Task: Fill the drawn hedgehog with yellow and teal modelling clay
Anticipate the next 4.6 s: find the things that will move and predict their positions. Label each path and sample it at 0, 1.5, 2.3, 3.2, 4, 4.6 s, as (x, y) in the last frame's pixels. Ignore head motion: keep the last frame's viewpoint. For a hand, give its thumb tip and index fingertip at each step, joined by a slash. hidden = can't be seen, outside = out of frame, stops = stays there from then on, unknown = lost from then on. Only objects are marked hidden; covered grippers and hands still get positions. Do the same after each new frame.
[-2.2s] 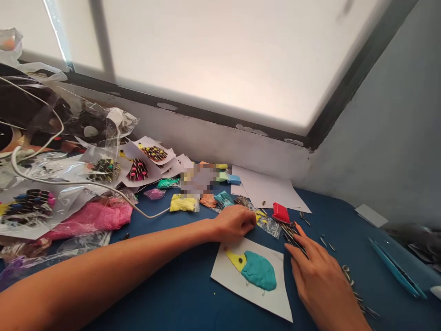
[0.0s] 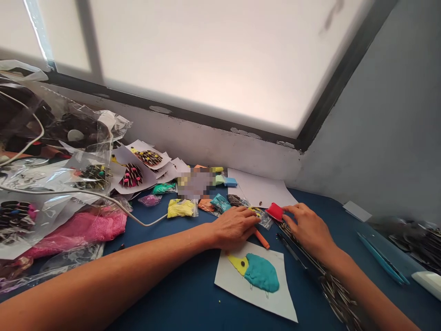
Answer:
red clay packet: (276, 211) (266, 206) (253, 201) stops
silver craft knife: hidden hidden (274, 208) (299, 224) (273, 219) (280, 224)
teal clay packet: (221, 203) (221, 203) (221, 203) (221, 203) (213, 202) (210, 203)
left hand: (257, 227)/(258, 226) (257, 230)/(253, 230) (256, 230)/(254, 231) (257, 230)/(254, 231) (251, 228)/(244, 225) (252, 228)/(243, 223)
right hand: (276, 217)/(278, 208) (263, 202)/(266, 196) (276, 221)/(276, 212) (308, 233)/(309, 237) (274, 229)/(276, 222) (281, 233)/(283, 227)

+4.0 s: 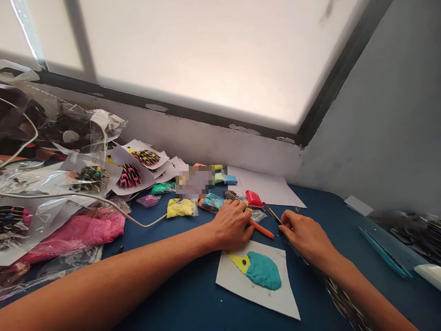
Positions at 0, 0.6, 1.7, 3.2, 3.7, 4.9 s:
silver craft knife: (274, 216) (280, 222) (384, 286) hidden (358, 267) (303, 228)
pile of sunflower seeds: (342, 302) (342, 302) (342, 302) (342, 302) (342, 302) (298, 255)
right hand: (276, 227)/(278, 219) (283, 231)/(285, 224) (386, 295)/(388, 312) unknown

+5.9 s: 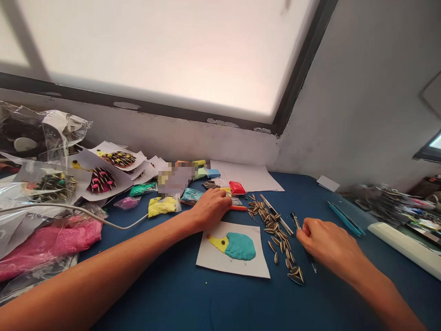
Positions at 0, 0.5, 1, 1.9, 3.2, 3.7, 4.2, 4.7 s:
paper with clay hedgehog: (234, 248) (234, 249) (240, 265) stops
black pen: (303, 240) (300, 226) stops
pile of sunflower seeds: (276, 232) (276, 232) (276, 232) (260, 216) (258, 210) stops
left hand: (230, 205)/(229, 209) (238, 220)/(237, 225) (239, 237)/(241, 238) (228, 231)/(225, 232) (222, 213)/(224, 215) (234, 234)/(235, 237) (235, 239)/(236, 240) (232, 234)/(235, 238)
right hand: (297, 231)/(305, 241) (300, 263)/(304, 262) (284, 255)/(290, 258) (270, 231)/(272, 224) (265, 235)/(269, 248) (259, 228)/(256, 233) (259, 228)/(256, 231) (263, 229)/(258, 231)

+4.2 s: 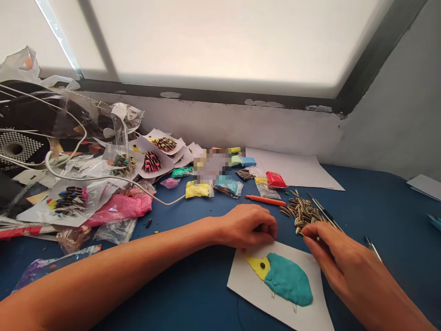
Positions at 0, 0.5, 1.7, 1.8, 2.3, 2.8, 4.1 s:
black clay packet: (245, 175) (245, 175) (248, 172) (251, 168) (295, 210) (298, 222) (302, 236)
left hand: (270, 239)/(271, 241) (267, 234)/(270, 238) (247, 176)/(247, 179) (252, 169)/(252, 173) (291, 198)/(300, 203) (301, 216)/(305, 219) (326, 227)/(311, 238)
right hand: (305, 236)/(299, 238) (311, 238)/(302, 238) (319, 234)/(313, 235) (319, 232)/(312, 234) (323, 213)/(311, 215) (318, 222)/(316, 228) (319, 235)/(311, 234)

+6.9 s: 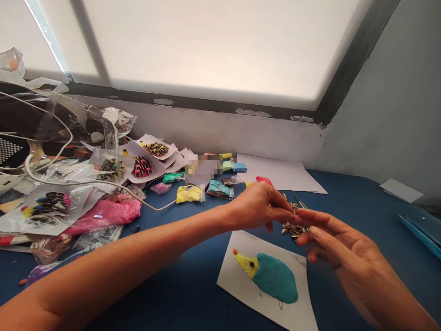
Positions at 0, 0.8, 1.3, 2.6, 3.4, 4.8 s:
small piece of black clay: (296, 212) (304, 211) (308, 225) (307, 228) (307, 230) (300, 240)
left hand: (301, 222)/(298, 222) (304, 207)/(304, 212) (319, 223)/(302, 227) (318, 233)/(306, 238) (318, 234)/(305, 238) (284, 205)/(275, 208)
right hand: (308, 223)/(295, 217) (303, 222)/(304, 221) (301, 230)/(301, 229) (311, 237)/(302, 229) (310, 235)/(303, 228) (300, 228)/(301, 243)

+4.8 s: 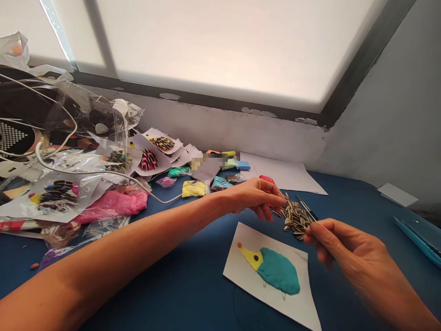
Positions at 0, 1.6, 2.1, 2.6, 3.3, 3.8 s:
small piece of black clay: (306, 235) (291, 273) (281, 255) (273, 254) stops
left hand: (290, 202)/(281, 206) (260, 212)/(265, 212) (258, 204)/(263, 205) stops
right hand: (306, 224)/(306, 239) (296, 281)/(290, 273) (288, 265)/(283, 257) (278, 263)/(275, 259) (279, 266)/(272, 257) (284, 271)/(273, 253)

